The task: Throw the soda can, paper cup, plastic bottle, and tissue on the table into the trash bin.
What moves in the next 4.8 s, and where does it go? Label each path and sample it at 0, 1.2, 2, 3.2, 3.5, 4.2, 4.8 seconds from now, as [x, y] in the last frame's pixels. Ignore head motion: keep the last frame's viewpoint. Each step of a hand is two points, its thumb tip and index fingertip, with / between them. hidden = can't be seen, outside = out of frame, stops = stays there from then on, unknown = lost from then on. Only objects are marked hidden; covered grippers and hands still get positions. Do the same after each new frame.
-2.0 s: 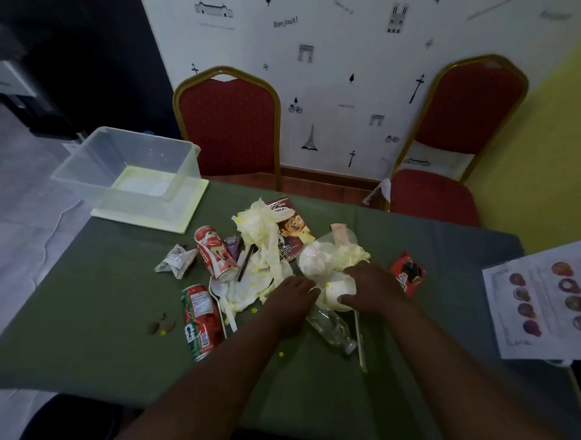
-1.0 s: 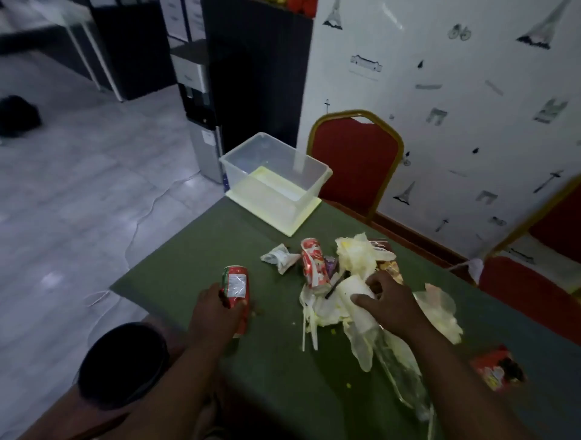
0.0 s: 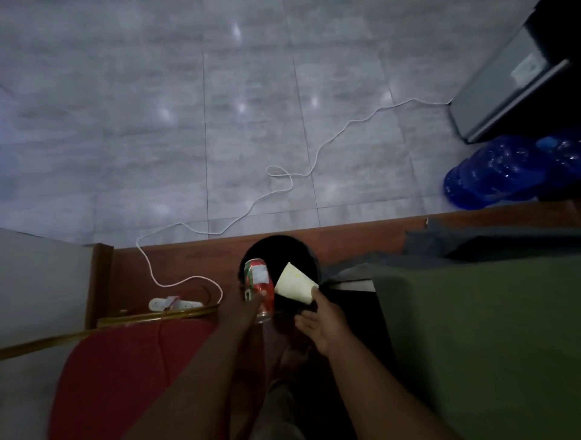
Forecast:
red and green soda can: [259, 288] hidden [274, 274] [274, 274] [274, 274] hidden hidden
white paper cup: [296, 284] [288, 271] stops
red and white soda can: hidden outside outside [263, 303] [268, 297] [271, 266] [271, 266]
clear plastic bottle: hidden outside outside [298, 313] [295, 308] [281, 301] [281, 301]
left hand: [264, 293]/[254, 289] outside outside [264, 306]/[262, 322] [267, 291]/[264, 310] [282, 293]/[272, 292] outside
right hand: [309, 290]/[308, 301] outside outside [294, 308]/[294, 317] [288, 296]/[292, 307] [306, 297]/[309, 293] outside

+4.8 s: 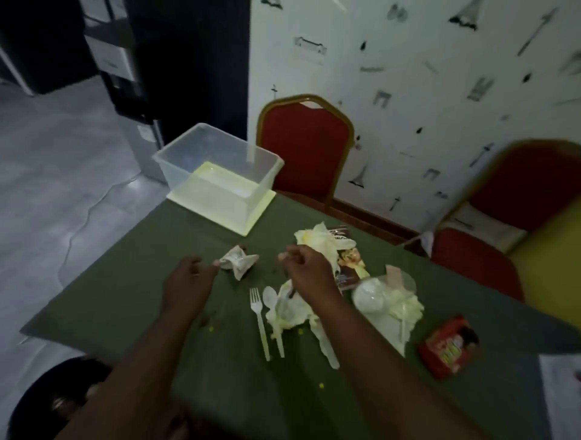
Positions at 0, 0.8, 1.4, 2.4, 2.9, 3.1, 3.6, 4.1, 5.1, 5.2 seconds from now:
clear plastic cup with white contents: [381, 292] [387, 293] [349, 253] [41, 425] [40, 387] hidden hidden hidden hidden hidden
crumpled yellowish tissue: [315, 242] [322, 242] [278, 239] outside [80, 398] [89, 397] stops
large stained tissue: [302, 318] [302, 318] [302, 318] [302, 318] [302, 318] [302, 318] [302, 318] [302, 318] [323, 292] [317, 283]
stained tissue with long white straw: [400, 318] [400, 318] [400, 318] [400, 318] [400, 318] [400, 318] [400, 318] [400, 318] [371, 308] [368, 296]
left hand: [217, 262]/[204, 258] [327, 260]/[320, 236] [264, 224]/[264, 219] outside [25, 430]/outside [15, 432]/outside outside [272, 293]/[256, 291] [313, 296]/[316, 280] [305, 289]/[308, 278]
right hand: [279, 256]/[285, 251] [383, 289]/[425, 286] [349, 261]/[375, 233] [37, 418]/[48, 414] [67, 401]/[76, 386] [62, 405]/[73, 388] [92, 332]/[97, 308] [343, 301]/[348, 293] [384, 309]/[378, 297] [381, 298]/[376, 286]

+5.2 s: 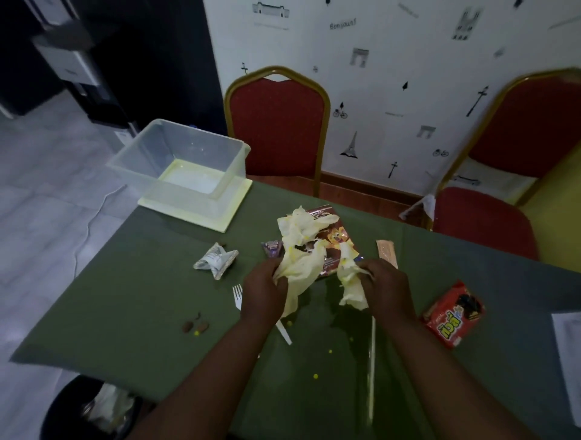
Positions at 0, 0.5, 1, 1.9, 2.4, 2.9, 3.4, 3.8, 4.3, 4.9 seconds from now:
large stained tissue: [300, 269] [168, 272] outside [84, 429] [91, 411] stops
stained tissue with long white straw: [351, 277] [218, 256] outside [92, 402] [93, 415] stops
white plastic fork and spoon: [259, 311] [259, 311] [259, 311] [259, 311] [259, 311] [259, 311] [259, 311] [262, 312] [251, 314] [102, 325]
crumpled tissue with black straw: [302, 226] [302, 226] [302, 226] [302, 226] [302, 226] [302, 226] [302, 226] [295, 226] [294, 226] [146, 257]
left hand: [281, 281]/[283, 269] [123, 286]/[115, 276] outside outside outside [87, 272]/[87, 269] [257, 296]/[229, 285] [276, 301]/[247, 286] [251, 307]/[238, 290] [97, 321]/[79, 313]
right hand: [364, 277]/[357, 265] [208, 248]/[205, 234] outside [69, 396]/[80, 396] outside [180, 290]/[176, 286] [311, 242]/[316, 242] [283, 228]/[308, 212] [292, 228]/[301, 220] [159, 261]/[153, 249]

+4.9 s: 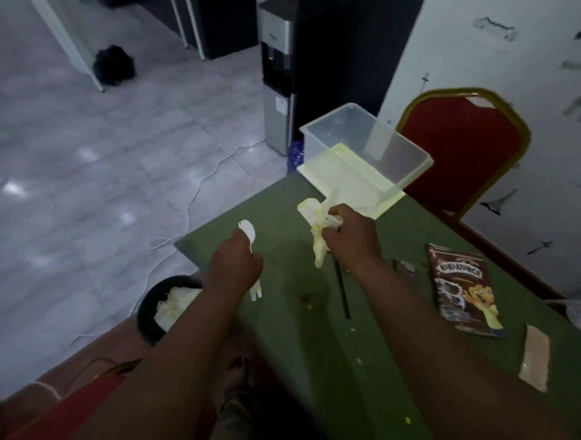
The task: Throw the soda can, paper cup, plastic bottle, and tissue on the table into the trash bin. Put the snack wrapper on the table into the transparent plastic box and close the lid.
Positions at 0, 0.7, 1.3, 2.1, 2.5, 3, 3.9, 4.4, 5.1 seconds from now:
white plastic fork and spoon: [251, 257] [144, 350] hidden hidden hidden hidden hidden hidden hidden
crumpled tissue with black straw: [320, 223] [163, 304] [158, 290] hidden hidden hidden hidden hidden hidden
transparent plastic box: [363, 158] [363, 158] [363, 158] [363, 158] [363, 158] [358, 158] [457, 341] [448, 395] [432, 406]
left hand: [256, 253]/[244, 240] [130, 336]/[130, 340] [147, 318]/[140, 324] [234, 219]/[222, 217] [320, 146]/[304, 144] [330, 124]/[317, 122] [405, 277]/[394, 283] [405, 338]/[390, 349] [476, 247]/[454, 250]
right hand: [329, 232]/[326, 219] [167, 307]/[173, 303] [168, 306]/[177, 297] [304, 222]/[310, 213] [397, 188]/[402, 191] [391, 182]/[390, 183] outside outside outside

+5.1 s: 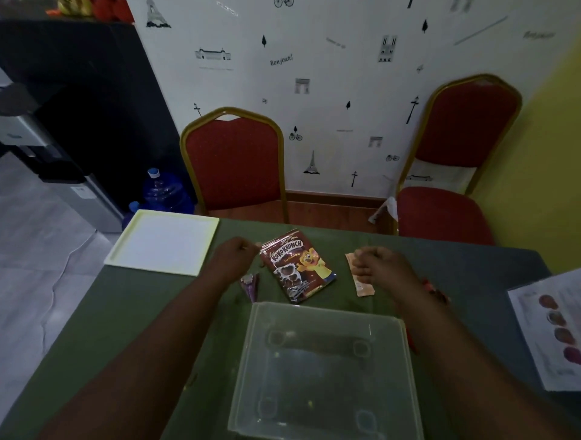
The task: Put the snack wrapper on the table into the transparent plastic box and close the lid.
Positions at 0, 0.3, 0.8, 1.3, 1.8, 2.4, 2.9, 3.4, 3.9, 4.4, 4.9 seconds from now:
brown Koko Krunch packet: [297, 265] [296, 266] [307, 248] [324, 271] [319, 361] [306, 369] stops
slim orange snack wrapper: [360, 275] [360, 275] [360, 275] [360, 275] [360, 275] [360, 275] [362, 283] [362, 283] [339, 264] [308, 359] [314, 371]
red snack packet: [432, 294] [432, 294] [432, 294] [432, 294] [432, 294] [432, 294] [419, 312] [421, 311] [406, 297] [350, 359] [349, 376]
left hand: [261, 242]/[255, 251] [281, 244]/[276, 244] [277, 231]/[275, 235] [268, 261]/[268, 255] [300, 387]/[293, 352] [345, 298]/[337, 283] [358, 270]/[366, 264] [356, 269]/[360, 265] [342, 284]/[327, 271] [311, 367]/[306, 354] [329, 362]/[317, 336]
right hand: [354, 255]/[354, 259] [310, 271]/[314, 275] [321, 250]/[317, 246] [376, 280]/[370, 273] [339, 371]/[342, 372] [392, 308]/[390, 301] [417, 302]/[436, 301] [409, 310]/[448, 299] [404, 319]/[431, 274] [340, 383]/[354, 356] [340, 364]/[345, 348]

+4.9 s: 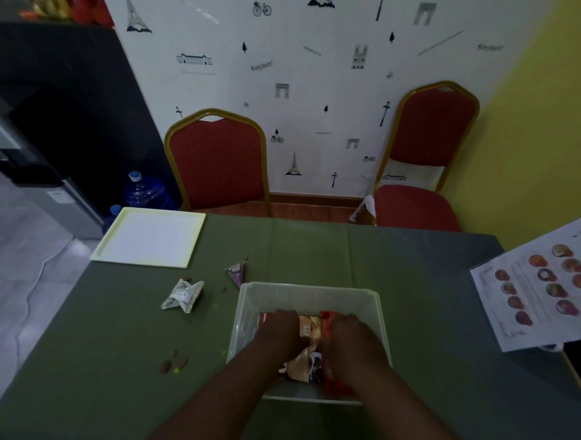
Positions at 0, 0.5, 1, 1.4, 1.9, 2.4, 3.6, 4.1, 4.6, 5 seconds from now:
white lid with yellow rim: [150, 237] [150, 237] [150, 237] [150, 237] [150, 237] [150, 237] [161, 239] [163, 242] [233, 248] [309, 328]
small white snack wrapper: [182, 295] [187, 293] [192, 292] [187, 278] [282, 338] hidden hidden hidden [256, 334] hidden
small purple snack wrapper: [237, 273] [237, 273] [233, 274] [243, 247] [307, 327] [305, 327] hidden hidden [290, 334] hidden
left hand: [314, 337]/[302, 315] [196, 268]/[181, 261] [194, 293]/[181, 285] [191, 283]/[178, 270] [274, 354]/[279, 322] [276, 339]/[280, 319] [115, 230]/[102, 224] [109, 226]/[94, 231] [150, 240]/[149, 241] [235, 325]/[226, 332]
right hand: [324, 336]/[328, 323] [238, 257]/[249, 257] [233, 267]/[236, 266] [244, 250]/[243, 241] [309, 327]/[308, 316] [309, 329]/[314, 328] [164, 228]/[188, 224] [175, 231]/[202, 227] [278, 241]/[285, 240] [370, 332]/[374, 324]

